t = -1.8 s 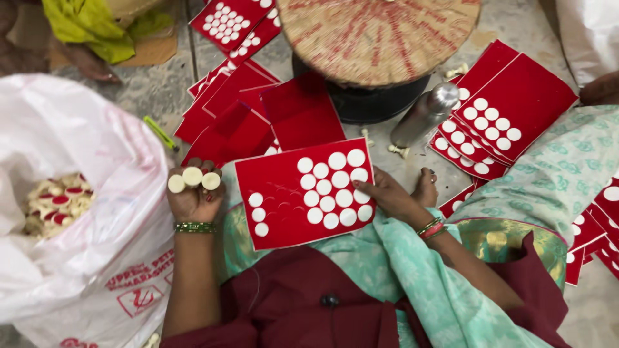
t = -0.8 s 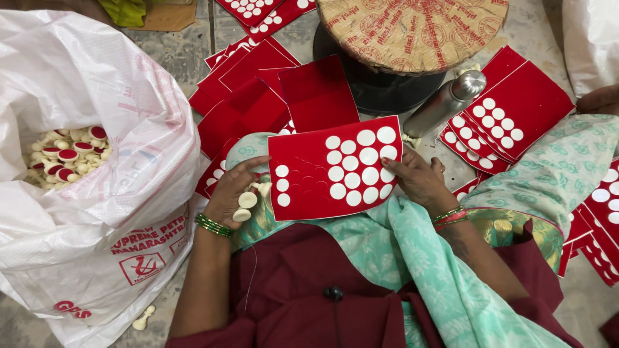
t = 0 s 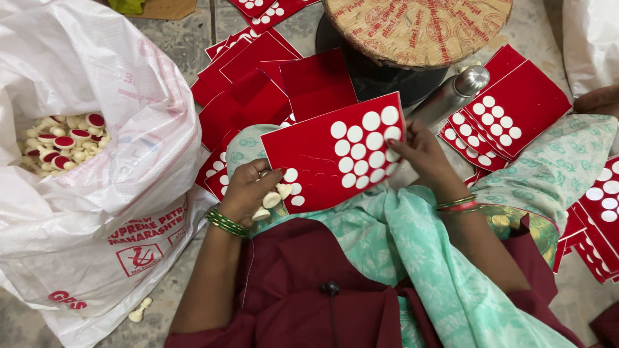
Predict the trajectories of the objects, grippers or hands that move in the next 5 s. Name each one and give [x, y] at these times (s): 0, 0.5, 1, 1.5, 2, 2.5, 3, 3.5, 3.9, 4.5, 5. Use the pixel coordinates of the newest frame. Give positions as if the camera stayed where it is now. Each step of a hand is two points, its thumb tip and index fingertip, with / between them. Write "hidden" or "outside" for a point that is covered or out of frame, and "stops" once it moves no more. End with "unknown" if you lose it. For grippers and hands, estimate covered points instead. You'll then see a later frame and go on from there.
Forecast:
red felt sticker sheet with white circles: [335, 155] [310, 178] [314, 179] [315, 179] [318, 178] [319, 178] [344, 159] [340, 152] [341, 148] [332, 151] [357, 156]
handful of cream chess pieces: [272, 200] [287, 198] [293, 202] [294, 203] [297, 204] [298, 203] [292, 187] [316, 198] [317, 197] [311, 200] [317, 214]
small red felt dot: hidden hidden hidden hidden hidden hidden hidden [333, 175] [333, 176] [326, 184] [332, 201]
left hand: [282, 171]/[286, 171] [295, 180]/[288, 191] [301, 184]/[294, 193] [301, 184]/[300, 191] [305, 190]/[301, 192] [307, 189]/[303, 192] [292, 157]/[292, 161] [320, 166]/[328, 171] [319, 164]/[321, 170] [330, 189]/[330, 164] [329, 178]/[337, 179]
right hand: [389, 139]/[393, 123] [305, 184]/[297, 164] [311, 189]/[302, 173] [313, 187]/[303, 172] [317, 188]/[312, 176] [321, 185]/[319, 177] [347, 174]/[352, 168] [339, 187]/[345, 180] [337, 195]/[341, 183] [342, 194]/[335, 173] [332, 207]/[323, 196]

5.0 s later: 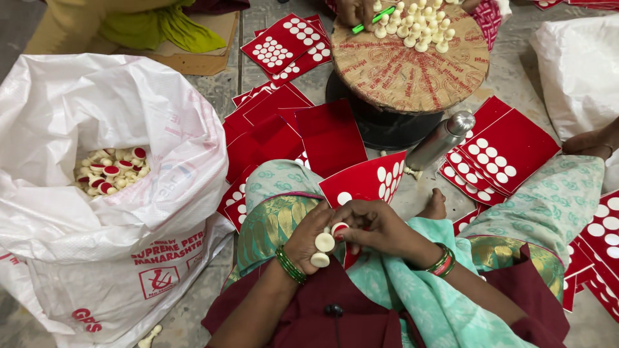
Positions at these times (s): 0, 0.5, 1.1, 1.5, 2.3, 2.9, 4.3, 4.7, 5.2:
red felt sticker sheet with white circles: [363, 189] [351, 200] [343, 217] [340, 219] [349, 195] [348, 189] [341, 208] [344, 211] [356, 205]
handful of cream chess pieces: [326, 243] [314, 238] [213, 210] [85, 171] [283, 216] [306, 221] [320, 224] [322, 226] [335, 221]
small red felt dot: [340, 230] [329, 230] [222, 188] hidden hidden hidden hidden hidden hidden
left hand: [338, 209]/[345, 210] [327, 206]/[339, 198] [209, 183]/[215, 183] [57, 141]/[71, 133] [288, 183]/[298, 181] [315, 189]/[318, 175] [328, 194]/[330, 190] [331, 195]/[333, 191] [347, 192]/[350, 187]
right hand: [340, 236]/[332, 225] [368, 191]/[372, 159] [345, 191]/[344, 177] [342, 194]/[341, 180] [367, 164]/[383, 163] [369, 163]/[387, 163] [339, 201]/[338, 182] [343, 200]/[339, 187] [361, 187]/[357, 181]

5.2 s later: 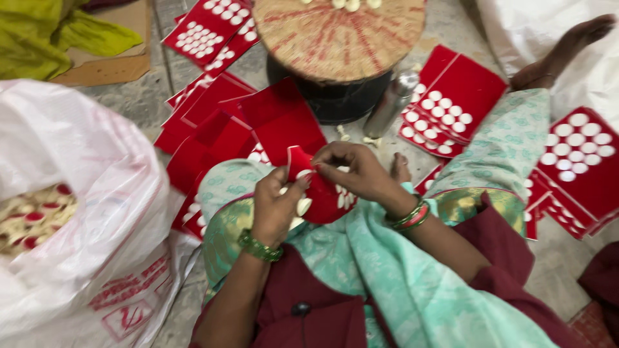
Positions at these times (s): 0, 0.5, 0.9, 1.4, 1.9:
red felt sticker sheet with white circles: [319, 189] [302, 174] [283, 173] [312, 146] [375, 132]
handful of cream chess pieces: [301, 210] [274, 190] [281, 191] [292, 192] [304, 192]
left hand: [307, 178]/[309, 171] [289, 152]/[291, 152] [287, 145]/[292, 148] [297, 147]/[306, 154] [296, 158]/[299, 163]
right hand: [320, 169]/[315, 164] [304, 168]/[304, 164] [298, 156]/[301, 154] [337, 181]/[343, 173] [337, 189]/[346, 180]

